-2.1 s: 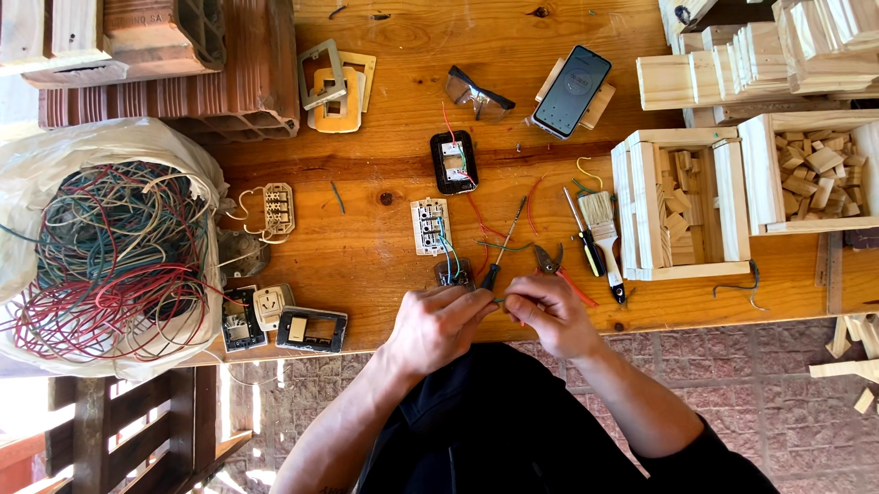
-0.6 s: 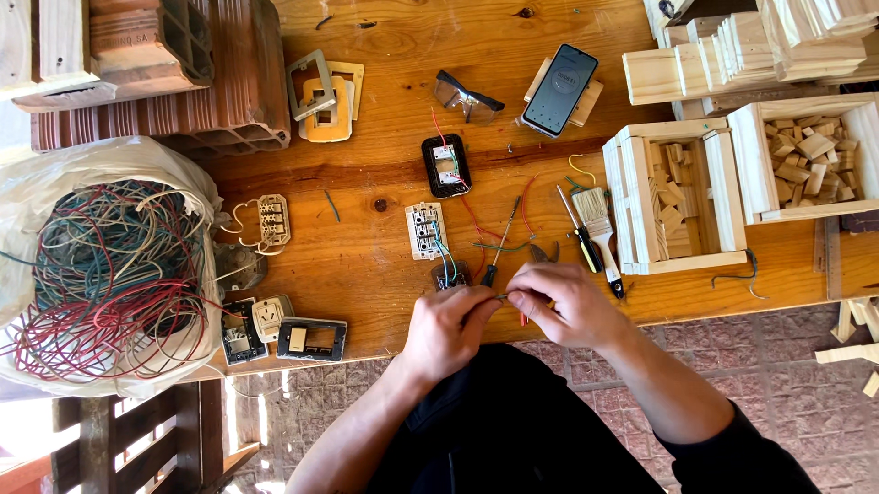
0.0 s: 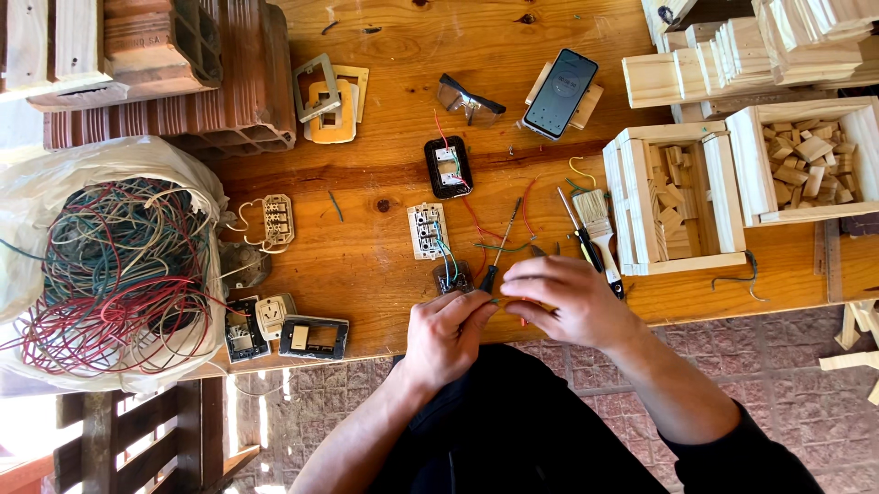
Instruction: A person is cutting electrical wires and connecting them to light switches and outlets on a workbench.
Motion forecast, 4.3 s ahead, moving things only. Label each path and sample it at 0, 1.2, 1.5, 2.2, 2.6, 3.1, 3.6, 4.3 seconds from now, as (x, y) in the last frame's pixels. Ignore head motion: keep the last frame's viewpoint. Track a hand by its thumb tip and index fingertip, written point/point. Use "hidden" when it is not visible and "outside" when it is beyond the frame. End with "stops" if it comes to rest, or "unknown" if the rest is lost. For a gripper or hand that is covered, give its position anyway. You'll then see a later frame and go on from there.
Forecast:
red-handled cutting pliers: (545, 255) (545, 255) (545, 255) (545, 255) (545, 255) (545, 255) (545, 255) (546, 274)
short teal wire: (497, 301) (501, 308) (497, 306) (458, 325) (457, 322) (474, 334) (481, 344) (458, 309)
left hand: (493, 306)/(491, 301) (495, 309)/(499, 308) (495, 308)/(503, 307) (445, 268)/(461, 282) (426, 267)/(441, 277) (476, 343)/(482, 318) (478, 349)/(478, 348) (462, 311)/(468, 310)
right hand: (507, 304)/(503, 291) (510, 307)/(506, 306) (518, 299)/(520, 311) (512, 296)/(493, 306) (470, 332)/(464, 323) (469, 341)/(470, 336) (484, 339)/(484, 338) (536, 305)/(566, 273)

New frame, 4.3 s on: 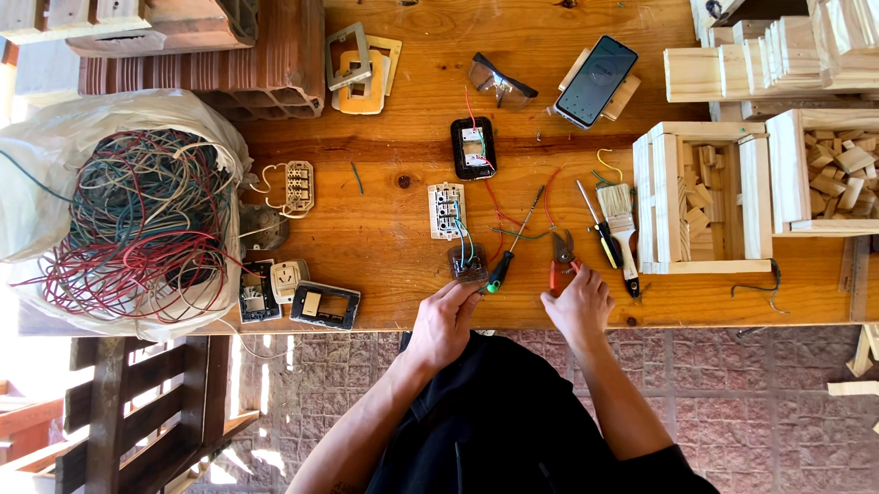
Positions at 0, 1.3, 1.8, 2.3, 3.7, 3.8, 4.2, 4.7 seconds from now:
red-handled cutting pliers: (564, 263) (520, 306) (514, 305) (517, 305) (523, 306) (523, 305) (523, 303) (536, 293)
short teal wire: (475, 287) (496, 278) (494, 272) (494, 269) (500, 270) (486, 286) (476, 307) (507, 307)
left hand: (479, 289)/(485, 289) (494, 280)/(497, 281) (494, 276)/(495, 280) (491, 277)/(493, 269) (501, 272)/(502, 276) (501, 272)/(507, 278) (497, 260)/(500, 293) (480, 332)/(482, 326)
right hand: (550, 296)/(584, 267) (512, 329)/(502, 315) (501, 326)/(497, 312) (502, 322)/(498, 301) (506, 325)/(502, 305) (507, 326)/(503, 303) (508, 327)/(503, 301) (533, 292)/(513, 304)

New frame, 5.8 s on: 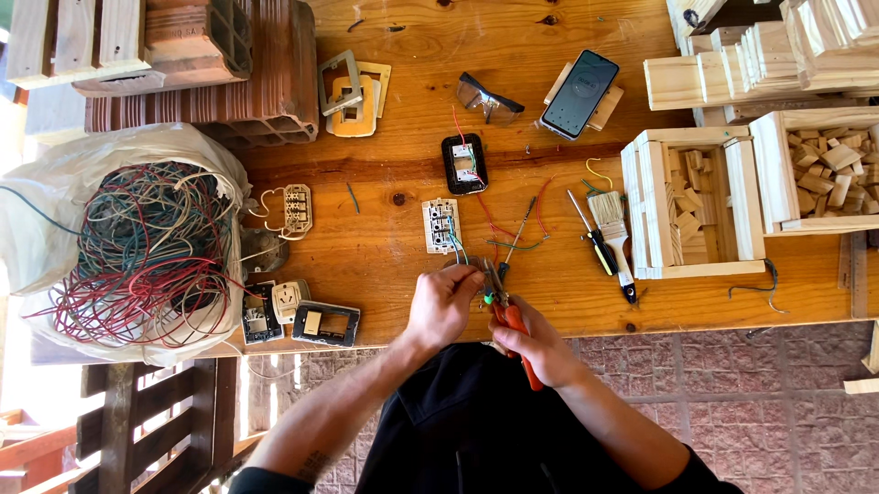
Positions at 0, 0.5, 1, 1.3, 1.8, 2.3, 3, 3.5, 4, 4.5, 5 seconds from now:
red-handled cutting pliers: (507, 313) (515, 314) (514, 315) (520, 319) (520, 327) (566, 271) stops
short teal wire: (479, 273) (484, 283) (485, 279) (488, 283) (478, 289) (467, 295) (494, 297) (492, 295) (417, 248) (477, 264) (494, 286)
left hand: (481, 275)/(486, 285) (483, 285)/(487, 296) (485, 280)/(492, 286) (490, 283)/(495, 291) (452, 283)/(450, 289) (465, 297)/(477, 285) (493, 301)/(494, 302) (486, 297)/(490, 294) (416, 255)/(426, 260) (481, 263)/(488, 280) (495, 287)/(503, 302)
right hand: (493, 332)/(491, 319) (504, 343)/(507, 305) (500, 345)/(500, 311) (506, 351)/(503, 318) (514, 346)/(506, 336) (548, 282)/(583, 262) (500, 302)/(495, 292) (505, 296)/(504, 293) (590, 245)/(591, 247) (563, 247)/(560, 235) (511, 287)/(505, 287)

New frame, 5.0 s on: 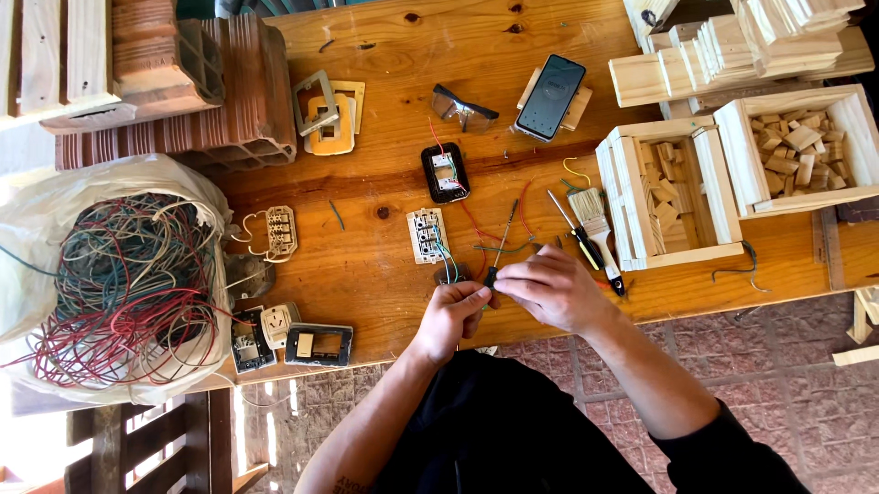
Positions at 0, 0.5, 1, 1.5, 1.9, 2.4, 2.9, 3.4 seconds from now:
short teal wire: (486, 288) (493, 297) (491, 303) (477, 306) (479, 314) (470, 308) (468, 313) (447, 305)
left hand: (487, 289)/(497, 304) (492, 302)/(494, 300) (487, 308)/(492, 318) (474, 310)/(478, 314) (477, 315)/(484, 329) (468, 313)/(479, 321) (462, 319)/(464, 309) (444, 317)/(446, 319)
right hand: (503, 287)/(497, 288) (507, 290)/(509, 302) (502, 305)/(494, 300) (488, 302)/(493, 308) (496, 301)/(511, 326) (481, 305)/(478, 302) (478, 303)/(487, 325) (461, 310)/(452, 292)

